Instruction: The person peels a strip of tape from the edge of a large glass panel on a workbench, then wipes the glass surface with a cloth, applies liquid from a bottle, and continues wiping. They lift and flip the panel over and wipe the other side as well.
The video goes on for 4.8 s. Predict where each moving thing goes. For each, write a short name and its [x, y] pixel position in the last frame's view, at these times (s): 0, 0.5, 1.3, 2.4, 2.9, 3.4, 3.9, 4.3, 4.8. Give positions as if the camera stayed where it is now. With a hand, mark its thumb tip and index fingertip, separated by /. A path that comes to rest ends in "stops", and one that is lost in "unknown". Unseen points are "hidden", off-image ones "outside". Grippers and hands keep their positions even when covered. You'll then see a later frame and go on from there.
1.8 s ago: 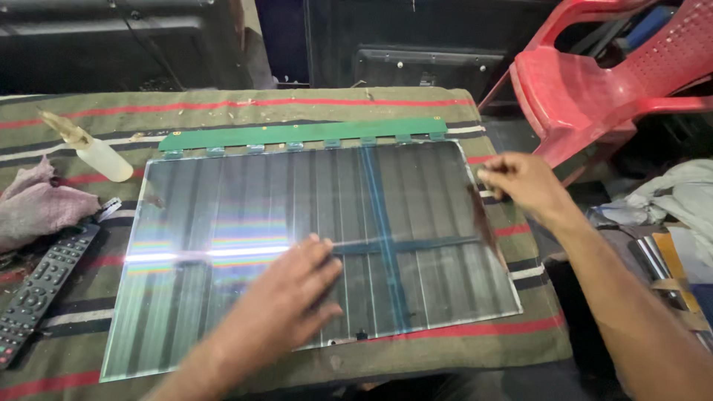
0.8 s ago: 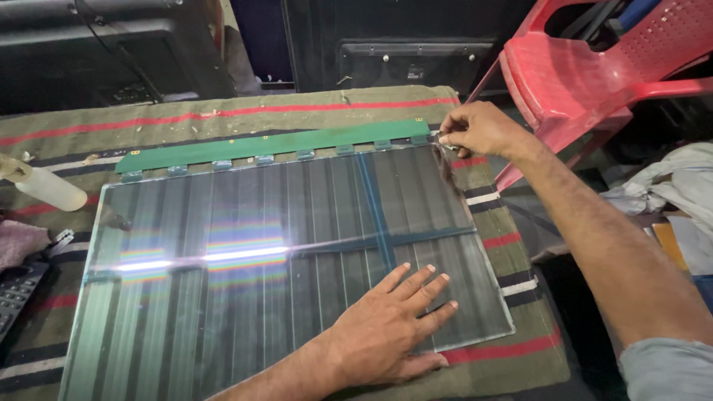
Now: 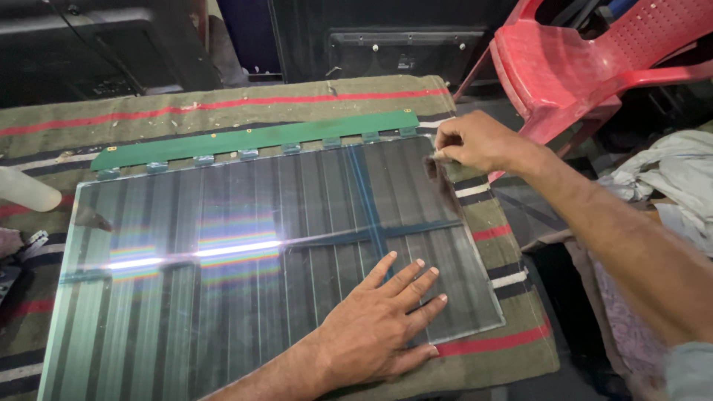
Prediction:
small razor blade: [436, 157] [434, 137] [439, 138] [438, 164] [434, 158] [434, 149] [418, 168] [422, 252] [423, 217]
left hand: [432, 353]/[438, 298] [430, 351]/[438, 295] [435, 355]/[441, 299] [440, 354]/[446, 298] [434, 358]/[439, 316] [420, 381]/[424, 333] [333, 366]/[322, 323] [311, 376]/[297, 340] [307, 377]/[296, 350]
right hand: [442, 155]/[442, 149] [434, 136]/[437, 128] [441, 134]/[444, 133] [436, 161]/[442, 156] [439, 158]/[440, 151] [437, 147]/[439, 141] [420, 169]/[423, 164] [433, 252]/[433, 253] [435, 212]/[434, 210]

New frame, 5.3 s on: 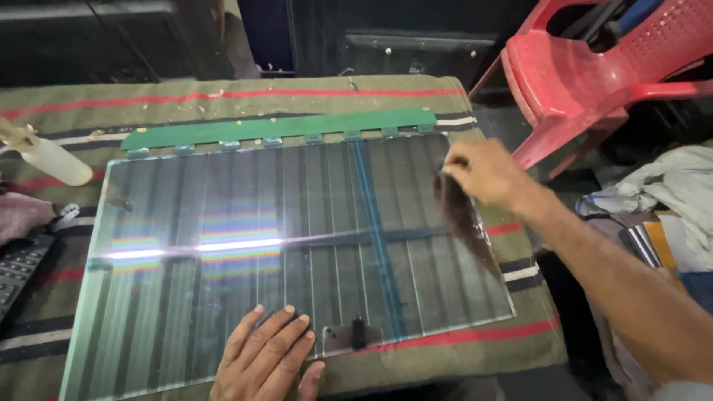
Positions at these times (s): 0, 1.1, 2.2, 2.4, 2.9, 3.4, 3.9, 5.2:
small razor blade: [444, 170] [408, 192] [404, 160] [333, 281] [305, 320] [290, 289] [266, 244] [195, 345]
left hand: [314, 359]/[305, 339] [317, 364]/[309, 345] [309, 375]/[304, 360] [308, 378]/[303, 365] [75, 360]/[86, 348] outside/[36, 339] outside/[17, 311] outside/[25, 294]
right hand: [445, 180]/[445, 177] [413, 193]/[415, 188] [400, 150]/[403, 149] [352, 272]/[350, 269] [324, 307]/[323, 304] [292, 285]/[295, 283] [266, 274]/[269, 279] [205, 321]/[207, 317]

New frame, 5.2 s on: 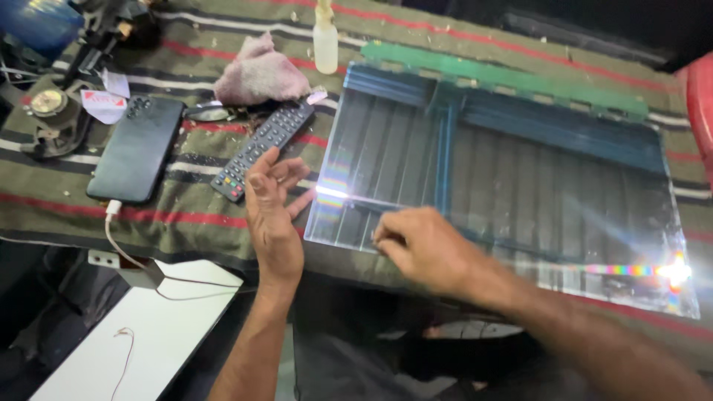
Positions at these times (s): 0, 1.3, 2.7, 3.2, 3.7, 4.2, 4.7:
small razor blade: [375, 241] [401, 121] [348, 111] [387, 127] [419, 185] [652, 230] [632, 221]
left hand: [255, 179]/[275, 150] [260, 179]/[277, 148] [241, 193]/[255, 151] [232, 186]/[251, 146] [298, 184]/[308, 157] [360, 219]/[348, 182] [527, 307]/[532, 255]
right hand: [391, 223]/[389, 222] [400, 118]/[401, 115] [345, 123]/[345, 119] [386, 127]/[388, 121] [413, 181]/[413, 180] [656, 230]/[659, 228] [636, 229]/[639, 220]

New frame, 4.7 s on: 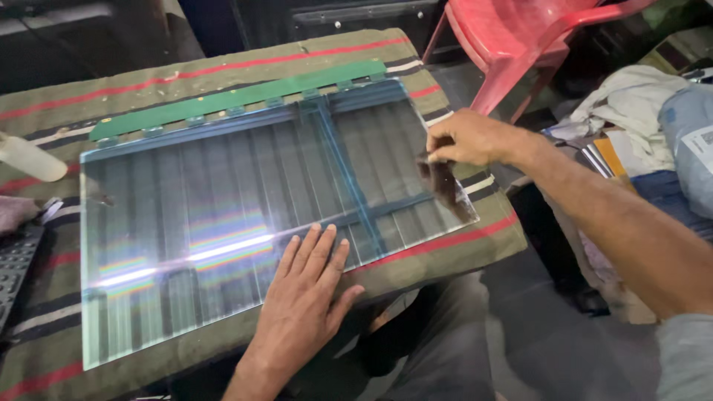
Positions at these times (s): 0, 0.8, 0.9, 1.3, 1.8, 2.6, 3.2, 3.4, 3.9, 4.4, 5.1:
small razor blade: [429, 158] [454, 189] [461, 205] [449, 210] [454, 229] [375, 257] [396, 230] [320, 279] [281, 294] [294, 282] [334, 202]
left hand: [358, 288]/[341, 241] [360, 279]/[353, 246] [359, 280]/[352, 246] [358, 279]/[350, 248] [359, 281]/[353, 255] [197, 322]/[200, 307] [124, 340]/[113, 331] [124, 339]/[115, 330] [123, 340]/[108, 331] [122, 343]/[107, 326] [129, 336]/[108, 322]
right hand: [433, 163]/[434, 154] [463, 193]/[460, 188] [471, 208]/[467, 203] [455, 215]/[456, 209] [456, 232]/[460, 227] [387, 254]/[393, 252] [378, 228]/[384, 227] [339, 265]/[342, 266] [301, 283]/[306, 283] [312, 270]/[316, 269] [340, 193]/[340, 194]

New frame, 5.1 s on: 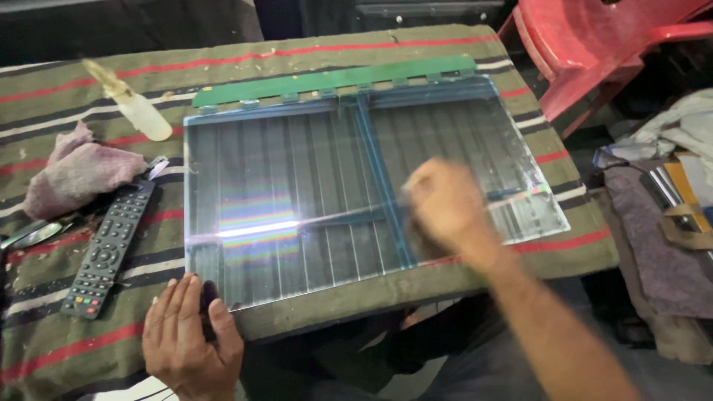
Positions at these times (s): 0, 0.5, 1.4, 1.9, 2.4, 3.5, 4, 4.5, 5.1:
small razor blade: [408, 194] [324, 232] [393, 115] [445, 97] [450, 91] [454, 89] [448, 89] stops
left hand: [213, 297]/[194, 281] [213, 297]/[194, 276] [217, 301]/[200, 279] [216, 302]/[200, 280] [213, 308]/[198, 284] [217, 323]/[202, 300] [217, 328]/[201, 304] [215, 329]/[199, 303] [217, 322]/[197, 296]
right hand: [415, 186]/[415, 186] [336, 250]/[334, 246] [391, 108]/[392, 113] [452, 91]/[451, 95] [450, 92]/[453, 93] [454, 86]/[452, 80] [447, 87]/[444, 83] [438, 90]/[436, 87] [449, 88]/[446, 84]

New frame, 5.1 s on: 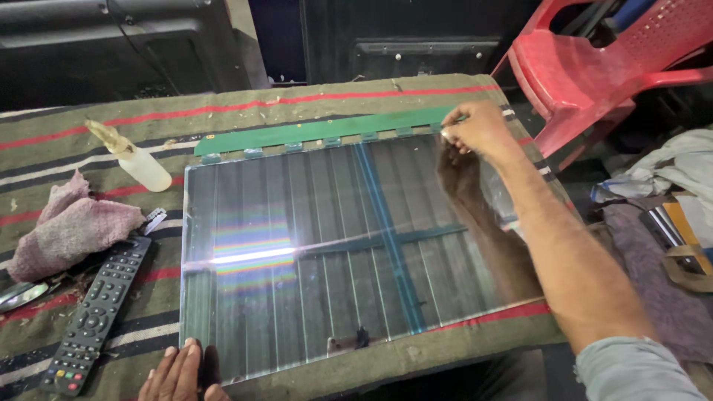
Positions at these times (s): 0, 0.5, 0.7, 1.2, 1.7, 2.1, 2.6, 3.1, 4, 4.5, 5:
small razor blade: [447, 136] [438, 135] [444, 134] [437, 134] [420, 141] [406, 157] [463, 166] [385, 153] [9, 257] [53, 242] [61, 246]
pink cloth: [74, 229] [74, 229] [74, 229] [74, 229] [74, 229] [74, 229] [74, 229] [74, 229] [71, 220] [236, 225] [253, 263]
left hand: [209, 375]/[189, 345] [211, 374]/[193, 345] [211, 377]/[190, 349] [264, 310]/[227, 270] [404, 212]/[388, 159] [405, 213]/[386, 166] [431, 188]/[407, 143] [398, 206]/[379, 188] outside/[13, 264] [36, 221]/[19, 223] [225, 263]/[197, 225]
right hand: [450, 130]/[447, 126] [444, 131]/[440, 125] [445, 129]/[441, 124] [436, 131]/[433, 125] [424, 134]/[421, 130] [413, 151]/[410, 144] [463, 161]/[455, 155] [384, 146]/[383, 142] [113, 219]/[118, 198] [256, 201]/[273, 183] [257, 309]/[245, 290]

